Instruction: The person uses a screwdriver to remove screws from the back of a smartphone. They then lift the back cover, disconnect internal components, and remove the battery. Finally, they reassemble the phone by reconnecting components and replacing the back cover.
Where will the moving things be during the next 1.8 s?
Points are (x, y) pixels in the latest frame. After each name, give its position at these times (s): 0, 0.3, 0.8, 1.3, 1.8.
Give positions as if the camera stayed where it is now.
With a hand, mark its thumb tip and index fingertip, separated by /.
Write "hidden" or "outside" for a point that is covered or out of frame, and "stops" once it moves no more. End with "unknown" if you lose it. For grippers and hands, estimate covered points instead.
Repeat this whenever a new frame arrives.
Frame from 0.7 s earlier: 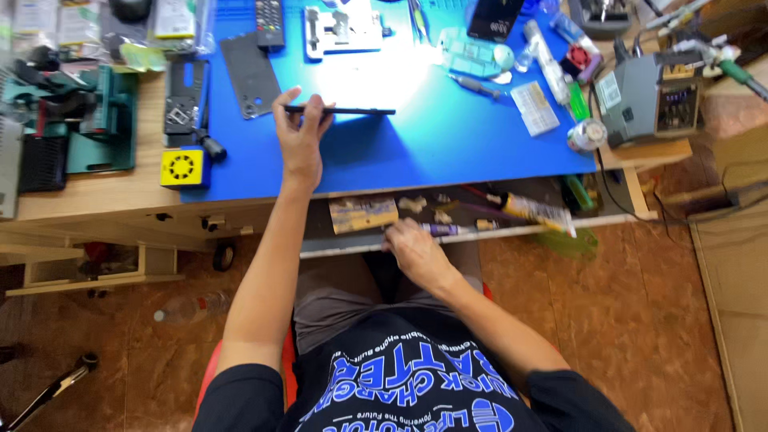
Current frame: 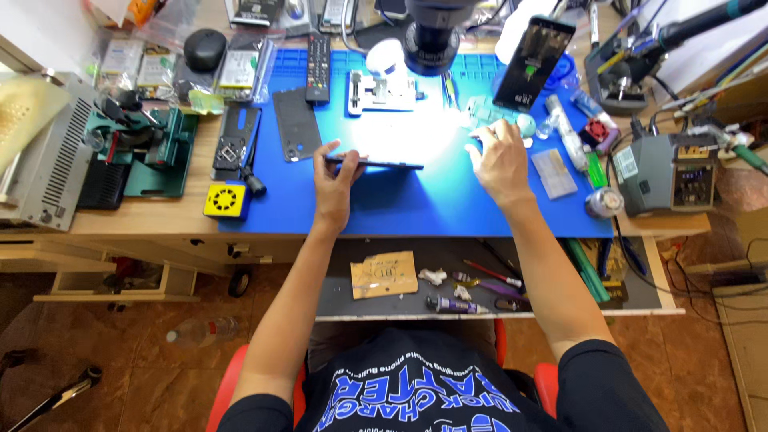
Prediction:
right hand: (468, 148)/(475, 140) (471, 133)/(476, 125) (467, 125)/(470, 110) (461, 124)/(463, 112) (524, 94)/(529, 81)

